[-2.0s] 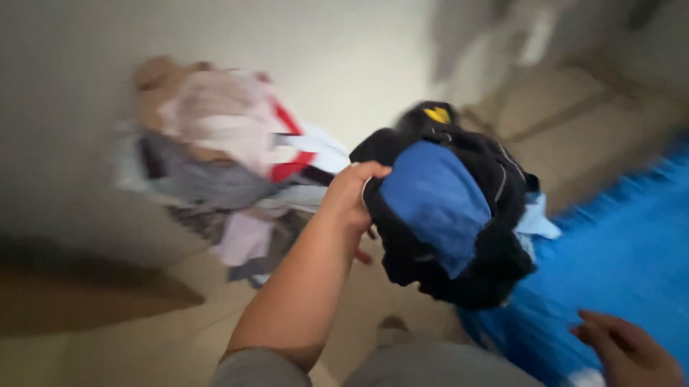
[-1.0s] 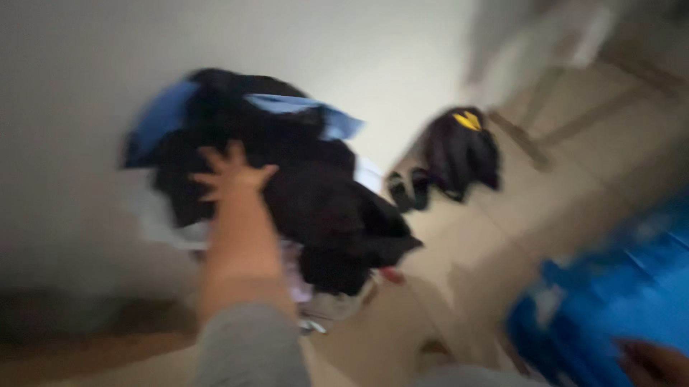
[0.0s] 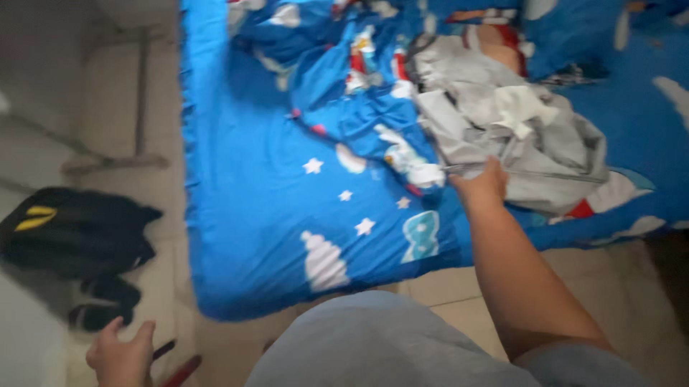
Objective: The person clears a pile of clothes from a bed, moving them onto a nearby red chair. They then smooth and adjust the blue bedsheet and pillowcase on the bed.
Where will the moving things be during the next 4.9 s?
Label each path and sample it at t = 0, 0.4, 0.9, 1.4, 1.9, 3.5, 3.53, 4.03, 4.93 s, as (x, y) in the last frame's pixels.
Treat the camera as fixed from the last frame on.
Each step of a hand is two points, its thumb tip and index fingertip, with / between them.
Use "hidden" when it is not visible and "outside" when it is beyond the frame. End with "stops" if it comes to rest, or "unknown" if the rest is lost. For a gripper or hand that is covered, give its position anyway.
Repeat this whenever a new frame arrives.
light gray garment: (506, 124) (504, 125) (508, 107) (452, 109) (441, 111) hidden hidden outside outside
left hand: (150, 324)/(118, 323) (181, 284)/(155, 288) (201, 255)/(179, 248) (197, 280)/(177, 270) (193, 288)/(181, 280) unknown
right hand: (451, 175)/(492, 154) (562, 164)/(564, 177) (544, 149)/(536, 130) (482, 121)/(509, 107) (477, 107)/(482, 102) unknown

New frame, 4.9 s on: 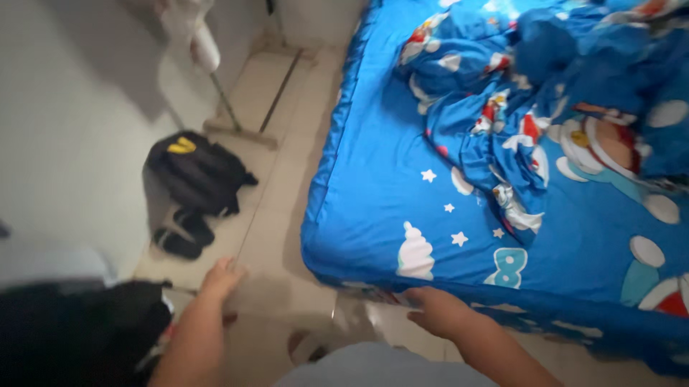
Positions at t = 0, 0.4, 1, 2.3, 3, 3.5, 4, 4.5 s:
left hand: (249, 267)/(230, 255) (268, 267)/(267, 267) (152, 215)/(156, 216) (266, 52)/(268, 59) (309, 15)/(309, 21) outside/(338, 2) outside outside
right hand: (411, 317)/(406, 298) (447, 314)/(447, 305) (338, 216)/(341, 215) (346, 88)/(358, 95) (346, 50)/(356, 59) (368, 37)/(368, 41) outside outside

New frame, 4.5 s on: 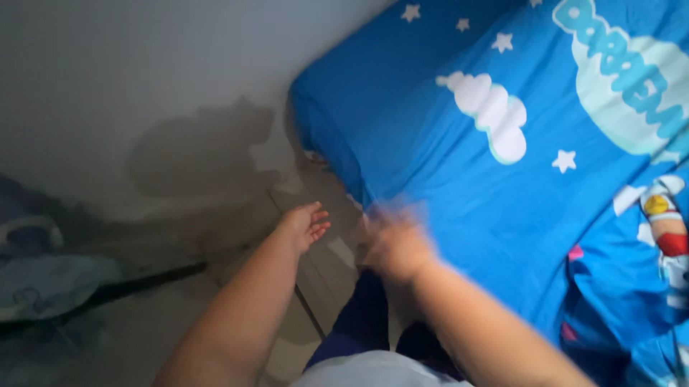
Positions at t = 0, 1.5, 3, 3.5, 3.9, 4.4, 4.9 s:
blue Doraemon blanket: (635, 279) (635, 279) outside outside outside outside outside
left hand: (318, 203)/(319, 205) (326, 124)/(326, 127) outside (483, 235)/(478, 229) (516, 221)/(511, 217) (426, 118)/(423, 116) (472, 113)/(469, 112)
right hand: (382, 259)/(378, 232) (669, 308)/outside outside outside outside outside (579, 373)/(592, 332)

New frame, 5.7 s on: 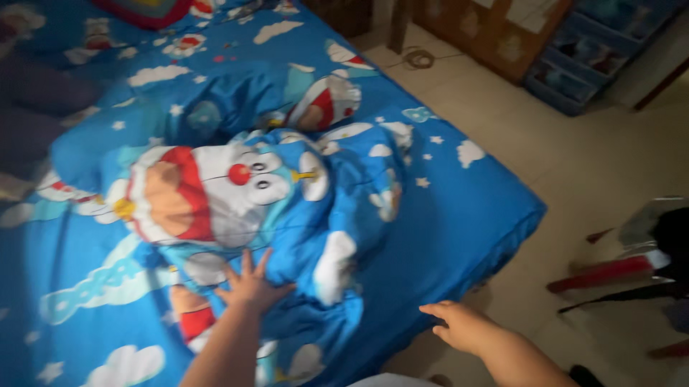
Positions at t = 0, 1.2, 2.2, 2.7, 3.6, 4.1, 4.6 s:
left hand: (299, 289)/(270, 246) (284, 225)/(268, 236) (490, 161)/(448, 153) (474, 158)/(431, 148) (425, 115)/(396, 125) (407, 97)/(386, 112) (406, 101)/(383, 118)
right hand: (435, 331)/(420, 308) (607, 211)/(593, 196) (603, 130)/(588, 129) (562, 93)/(547, 95) (453, 30)/(443, 32) (404, 7)/(402, 11) (351, 28)/(350, 33)

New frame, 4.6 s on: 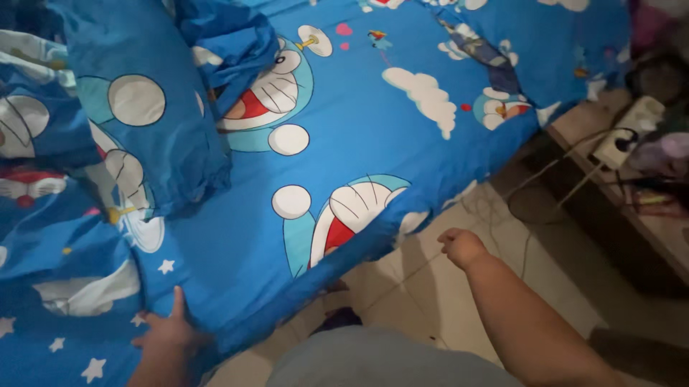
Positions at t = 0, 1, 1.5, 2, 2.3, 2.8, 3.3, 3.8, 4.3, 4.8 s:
blue Doraemon bedsheet: (291, 161) (298, 175) (298, 174) (331, 165) (338, 166) (331, 154) (319, 163) (309, 186) (264, 220) (227, 252)
left hand: (214, 335)/(175, 286) (243, 324)/(245, 320) (258, 317)/(236, 309) (243, 328)/(241, 322) (245, 331)/(234, 329) (304, 302)/(277, 311) (329, 341)/(311, 352) outside outside outside
right hand: (442, 237)/(439, 237) (455, 223)/(456, 225) (452, 200)/(457, 195) (493, 183)/(503, 185) (496, 169)/(505, 170) (494, 160)/(500, 158) (460, 151)/(462, 144) (378, 283)/(345, 268) (279, 316)/(279, 309) (281, 374)/(281, 365)

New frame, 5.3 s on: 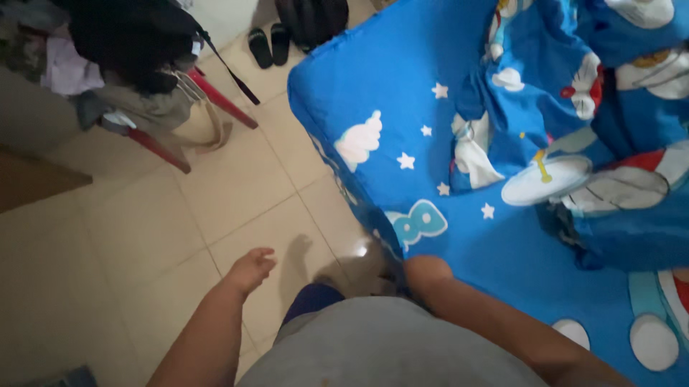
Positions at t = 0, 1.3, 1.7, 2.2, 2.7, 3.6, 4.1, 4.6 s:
blue Doraemon bedsheet: (506, 236) (518, 253) stops
blue Doraemon blanket: (533, 91) (514, 27) (534, 48) (570, 31) outside stops
bolster pillow in blue Doraemon case: (630, 210) (630, 210) (630, 210) outside outside (683, 273) (616, 271) (648, 276)
left hand: (273, 260)/(271, 252) (381, 117)/(385, 107) (379, 134)/(373, 122) (390, 127)/(373, 115) (552, 178)/(610, 134) (626, 134)/(688, 108) (620, 231)/(640, 206) (632, 228)/(628, 174)
right hand: (414, 280)/(415, 279) (368, 162)/(360, 156) (581, 183)/(682, 159) outside outside outside (636, 312)/(648, 296) outside

